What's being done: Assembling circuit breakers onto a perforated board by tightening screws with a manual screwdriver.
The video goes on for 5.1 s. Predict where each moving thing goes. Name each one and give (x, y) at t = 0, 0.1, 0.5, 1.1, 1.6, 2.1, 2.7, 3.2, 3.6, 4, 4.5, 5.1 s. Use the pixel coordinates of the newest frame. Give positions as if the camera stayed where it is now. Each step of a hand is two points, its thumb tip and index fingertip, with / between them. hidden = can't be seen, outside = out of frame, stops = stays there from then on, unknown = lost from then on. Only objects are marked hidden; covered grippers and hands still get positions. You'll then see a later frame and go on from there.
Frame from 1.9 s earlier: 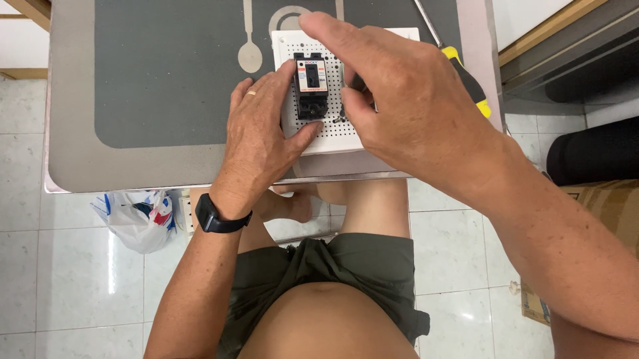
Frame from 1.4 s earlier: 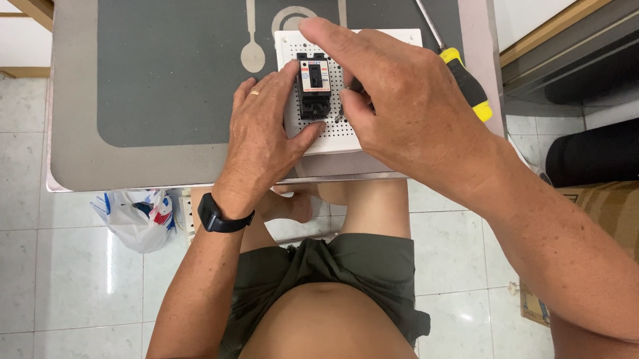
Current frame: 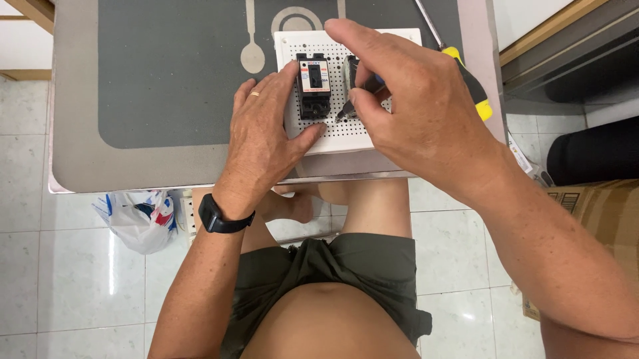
black screwdriver with blue cap: (363, 94) (364, 94) (368, 93) (411, 110) (441, 112) (455, 107) (467, 107) (454, 99) (463, 109) (449, 114) (365, 95) (345, 73)
white perforated board with circuit breakers: (351, 92) (352, 92) (352, 91) (355, 90) (362, 92) (364, 102) (359, 102) (357, 89) (357, 88) (354, 86) (349, 84) (348, 83)
left hand: (318, 126)/(295, 63) (317, 126)/(295, 65) (324, 133)/(291, 57) (323, 134)/(295, 57) (300, 117)/(285, 57) (314, 117)/(285, 52) (315, 127)/(299, 51) (320, 128)/(296, 47) (318, 130)/(296, 54) (311, 132)/(290, 51) (310, 129)/(290, 48) (314, 128)/(290, 49)
right hand: (366, 86)/(333, 27) (367, 87)/(333, 29) (372, 84)/(344, 26) (431, 77)/(460, 30) (470, 119)/(472, 96) (482, 116)/(476, 93) (474, 125)/(473, 106) (470, 122)/(473, 108) (482, 124)/(478, 109) (488, 112)/(473, 118) (376, 82)/(369, 69) (321, 63)/(311, 46)

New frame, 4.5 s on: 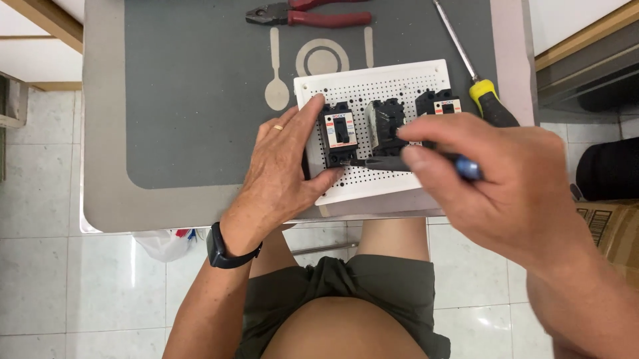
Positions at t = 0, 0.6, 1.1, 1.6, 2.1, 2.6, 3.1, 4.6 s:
black screwdriver with blue cap: (401, 164) (381, 146) hidden hidden hidden hidden hidden hidden
left hand: (336, 172)/(319, 98) (340, 172)/(319, 98) (334, 167)/(322, 98) (337, 165)/(333, 109) (343, 163)/(334, 104) (343, 166)/(332, 109) (331, 169)/(327, 108) (339, 171)/(332, 120)
right hand: (413, 151)/(406, 136) (356, 133)/(346, 118) (352, 138)/(353, 145) (341, 130)/(313, 120) (355, 141)/(305, 108) (346, 136)/(300, 121) (337, 140)/(318, 133) (334, 126)/(341, 133)

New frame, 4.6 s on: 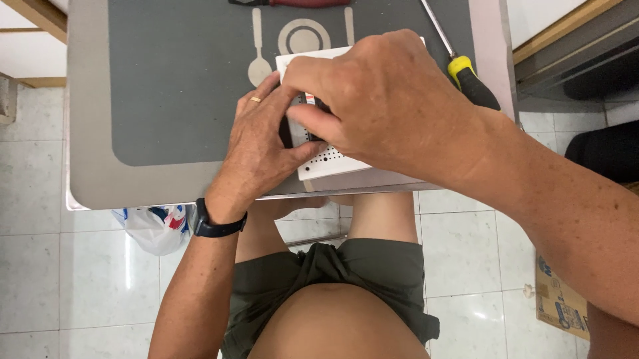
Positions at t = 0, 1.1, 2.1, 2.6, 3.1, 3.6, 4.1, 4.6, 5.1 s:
left hand: (322, 145)/(314, 94) (315, 148)/(314, 103) (321, 143)/(308, 75) (322, 147)/(310, 83) (319, 147)/(309, 76) (323, 144)/(303, 72) (319, 143)/(314, 81) (317, 146)/(312, 89) (317, 145)/(314, 94)
right hand: (310, 90)/(317, 96) (334, 128)/(298, 113) (321, 107)/(279, 80) (300, 94)/(325, 98) (323, 113)/(316, 87) (315, 119)/(311, 92) (324, 122)/(304, 93) (341, 131)/(323, 122) (312, 108)/(336, 106)

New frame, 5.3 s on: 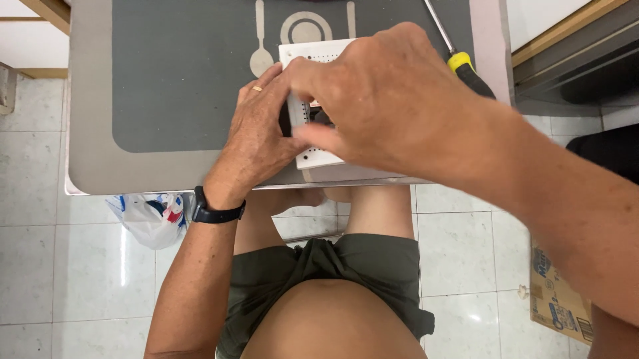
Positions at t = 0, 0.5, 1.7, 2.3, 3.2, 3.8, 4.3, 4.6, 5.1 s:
left hand: (321, 132)/(311, 79) (315, 135)/(308, 70) (311, 138)/(310, 66) (314, 136)/(309, 63) (311, 132)/(306, 64) (305, 133)/(312, 56) (324, 146)/(317, 59) (339, 159)/(317, 60) (317, 144)/(316, 86)
right hand: (302, 122)/(310, 93) (315, 102)/(321, 99) (296, 72)/(296, 69) (334, 79)/(288, 63) (334, 64)/(303, 66) (314, 82)/(273, 79) (333, 88)/(280, 77) (325, 91)/(286, 48) (313, 85)/(292, 89)

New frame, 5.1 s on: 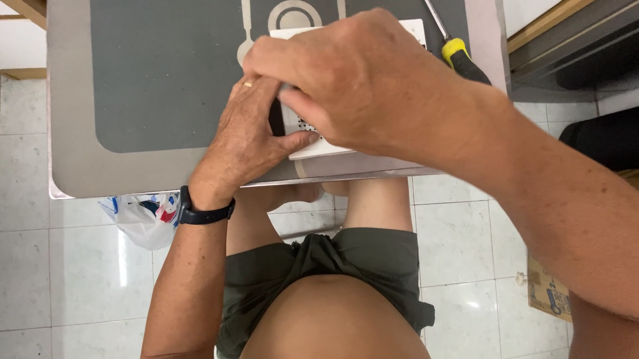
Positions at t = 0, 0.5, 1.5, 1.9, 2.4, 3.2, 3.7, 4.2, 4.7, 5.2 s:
black screwdriver with blue cap: hidden hidden hidden hidden hidden hidden (320, 57) (308, 76) hidden hidden
left hand: (308, 137)/(305, 76) (311, 137)/(303, 62) (307, 136)/(302, 94) (314, 128)/(296, 106) (310, 133)/(289, 56) (307, 134)/(301, 85) (308, 134)/(291, 55) (303, 133)/(293, 54) (307, 134)/(304, 71) (307, 134)/(298, 54)
right hand: (300, 74)/(277, 79) (284, 49)/(294, 58) (292, 53)/(302, 73) (305, 64)/(278, 71) (313, 62)/(269, 54) (261, 46)/(290, 55) (317, 45)/(277, 27) (272, 68)/(262, 24) (299, 49)/(258, 36) (325, 71)/(242, 49)

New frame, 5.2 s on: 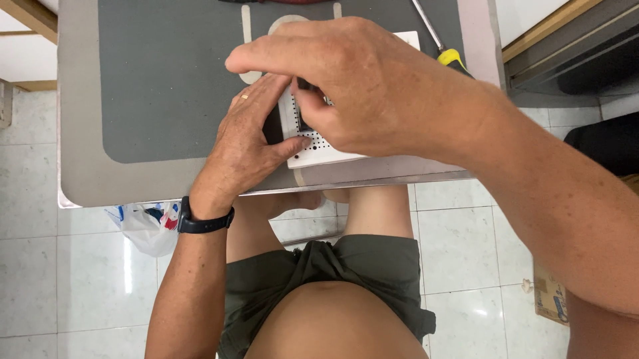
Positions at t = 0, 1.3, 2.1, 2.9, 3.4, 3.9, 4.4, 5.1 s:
left hand: (306, 145)/(296, 69) (308, 144)/(302, 83) (305, 143)/(296, 74) (308, 143)/(292, 74) (306, 141)/(290, 74) (307, 144)/(296, 80) (305, 136)/(305, 86) (312, 138)/(291, 73)
right hand: (320, 88)/(241, 69) (270, 67)/(325, 78) (287, 78)/(333, 74) (322, 72)/(280, 53) (313, 86)/(267, 52) (279, 71)/(297, 59) (324, 75)/(284, 72) (311, 55)/(266, 37)

